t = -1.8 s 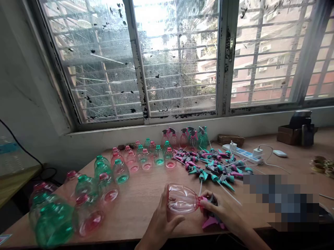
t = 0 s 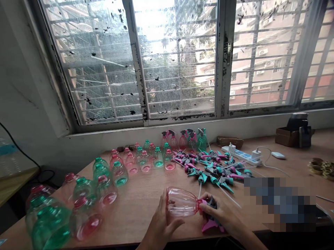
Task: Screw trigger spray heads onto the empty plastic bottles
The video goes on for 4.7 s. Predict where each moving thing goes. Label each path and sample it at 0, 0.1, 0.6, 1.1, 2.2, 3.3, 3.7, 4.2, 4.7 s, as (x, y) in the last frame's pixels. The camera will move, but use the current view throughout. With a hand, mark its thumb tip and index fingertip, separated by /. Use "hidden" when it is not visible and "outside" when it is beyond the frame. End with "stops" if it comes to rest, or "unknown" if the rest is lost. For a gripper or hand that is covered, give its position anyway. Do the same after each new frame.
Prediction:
left hand: (182, 218)/(168, 188) (182, 217)/(170, 187) (179, 215)/(169, 188) (177, 214)/(169, 188) (176, 209)/(170, 186) (177, 212)/(170, 188) (177, 215)/(170, 189) (176, 211)/(171, 193) (174, 209)/(171, 192)

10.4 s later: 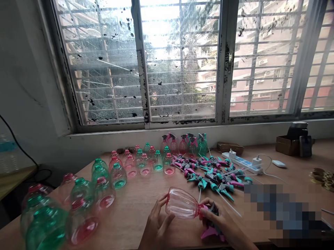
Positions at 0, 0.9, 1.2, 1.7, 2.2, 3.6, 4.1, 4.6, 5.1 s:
left hand: (172, 213)/(171, 197) (173, 214)/(172, 200) (172, 214)/(170, 197) (173, 214)/(171, 201) (175, 217)/(171, 203) (176, 222)/(167, 194) (176, 227)/(167, 195) (176, 221)/(167, 192) (177, 224)/(163, 191)
right hand: (201, 208)/(202, 210) (200, 210)/(201, 212) (202, 206)/(203, 210) (200, 208)/(201, 211) (201, 208)/(202, 211) (202, 206)/(203, 211) (201, 208)/(201, 213) (200, 214)/(201, 210) (200, 213)/(201, 211)

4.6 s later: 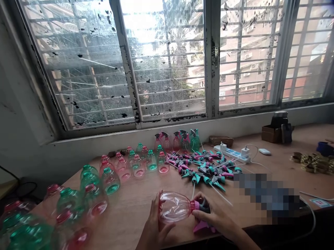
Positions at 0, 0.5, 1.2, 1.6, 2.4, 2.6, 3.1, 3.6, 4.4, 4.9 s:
left hand: (171, 220)/(161, 192) (172, 223)/(157, 191) (176, 230)/(164, 193) (174, 226)/(163, 194) (176, 229)/(161, 194) (176, 229)/(163, 194) stops
right hand: (193, 210)/(194, 206) (193, 209)/(195, 206) (198, 205)/(198, 206) (198, 204)/(199, 206) (196, 209)/(196, 207) (197, 207)/(196, 206) (197, 207)/(197, 206) (197, 208)/(197, 206) stops

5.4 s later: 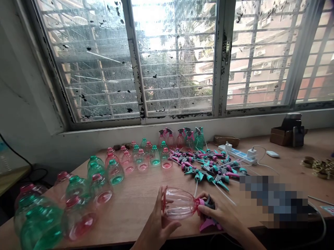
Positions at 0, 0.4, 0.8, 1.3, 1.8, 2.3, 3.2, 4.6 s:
left hand: (177, 222)/(162, 187) (176, 221)/(163, 187) (173, 216)/(165, 188) (173, 216)/(165, 188) (172, 217)/(165, 187) (176, 219)/(166, 188) (180, 224)/(166, 187) (174, 217)/(165, 187)

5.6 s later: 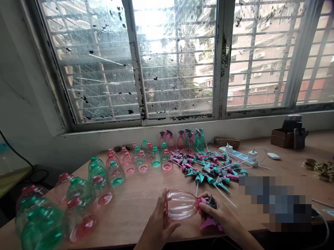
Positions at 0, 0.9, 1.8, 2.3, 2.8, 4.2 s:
right hand: (200, 202)/(200, 203) (201, 206)/(201, 207) (201, 206)/(201, 207) (200, 204)/(201, 206) (200, 204)/(201, 207) (200, 207)/(200, 212)

